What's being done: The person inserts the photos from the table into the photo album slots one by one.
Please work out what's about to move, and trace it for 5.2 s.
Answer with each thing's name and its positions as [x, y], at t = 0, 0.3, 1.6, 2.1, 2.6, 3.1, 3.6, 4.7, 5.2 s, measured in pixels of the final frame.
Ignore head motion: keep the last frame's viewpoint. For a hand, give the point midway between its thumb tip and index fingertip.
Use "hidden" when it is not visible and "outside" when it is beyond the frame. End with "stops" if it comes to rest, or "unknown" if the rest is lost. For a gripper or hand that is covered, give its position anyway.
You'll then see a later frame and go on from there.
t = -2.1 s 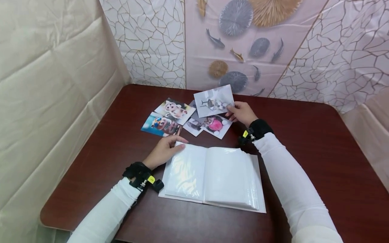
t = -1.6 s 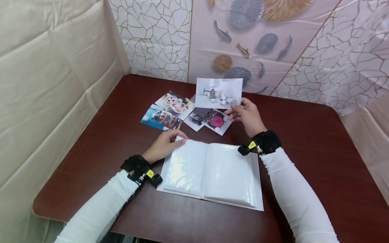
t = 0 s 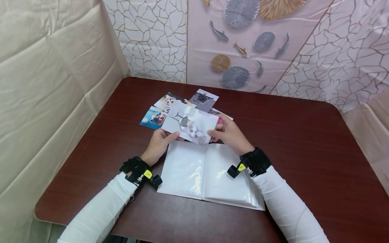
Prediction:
gray and white still-life photo: [190, 123] [190, 125] [213, 120] [212, 120] [211, 121] [211, 122] [211, 123] [209, 123] [207, 120]
left hand: [183, 131] [179, 131] [187, 141] [187, 141] [187, 141] [187, 140] [188, 141] stops
right hand: [212, 126] [209, 132] [225, 123] [225, 126] [227, 128] [225, 127] [224, 127] stops

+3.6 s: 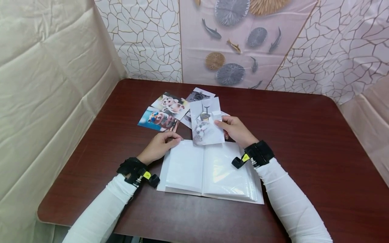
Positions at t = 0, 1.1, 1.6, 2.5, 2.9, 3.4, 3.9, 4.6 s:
gray and white still-life photo: [207, 121] [205, 121] [202, 118] [194, 113] [191, 116] [193, 114] [190, 116] [188, 121]
right hand: [219, 124] [219, 125] [217, 122] [210, 119] [209, 122] [210, 119] [207, 121] [205, 126]

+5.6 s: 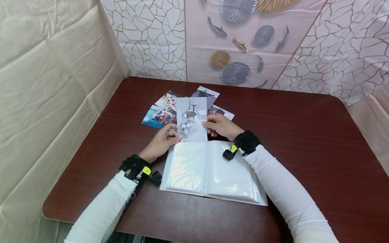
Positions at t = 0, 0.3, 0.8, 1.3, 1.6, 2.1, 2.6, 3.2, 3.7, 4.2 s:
gray and white still-life photo: [192, 119] [192, 118] [195, 122] [195, 122] [194, 123] [195, 126] [196, 127] [196, 127] [198, 125] [194, 131]
right hand: [209, 126] [209, 125] [210, 132] [210, 105] [207, 108] [207, 112] [208, 113] [209, 114] [211, 112] [206, 117]

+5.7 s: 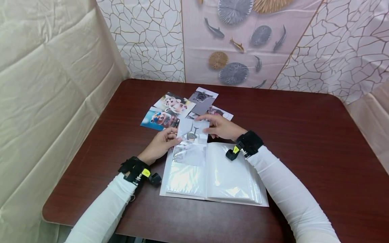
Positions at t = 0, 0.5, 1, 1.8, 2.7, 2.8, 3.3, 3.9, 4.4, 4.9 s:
gray and white still-life photo: [191, 142] [191, 142] [190, 145] [191, 150] [190, 153] [190, 153] [189, 156] [189, 160] [189, 163] [189, 165]
right hand: [203, 126] [203, 125] [202, 129] [202, 133] [201, 134] [201, 135] [202, 137] [203, 139] stops

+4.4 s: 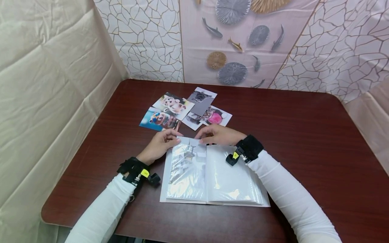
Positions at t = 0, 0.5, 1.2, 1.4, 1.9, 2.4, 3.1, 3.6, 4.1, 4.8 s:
gray and white still-life photo: [188, 163] [188, 165] [187, 167] stops
left hand: [185, 137] [186, 138] [188, 141] [188, 142] [188, 146] [188, 143] [189, 141] [184, 128] [170, 108] [166, 109]
right hand: [202, 141] [201, 141] [203, 142] [204, 143] [204, 143] [209, 149] [235, 152] [239, 153] stops

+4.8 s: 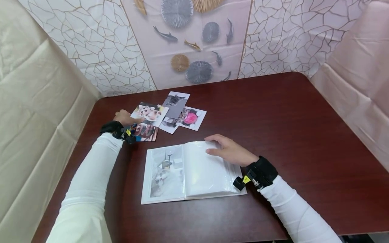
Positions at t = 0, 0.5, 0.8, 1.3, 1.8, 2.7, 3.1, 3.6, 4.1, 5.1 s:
white kitten photo: [150, 114] [152, 110] [150, 107] [165, 108] [177, 117] [183, 121] [185, 129] [181, 126] [183, 119] [192, 119]
left hand: [141, 118] [144, 112] [143, 108] [159, 109] [169, 117] [173, 119] [177, 122] [174, 120] [179, 123] [186, 121]

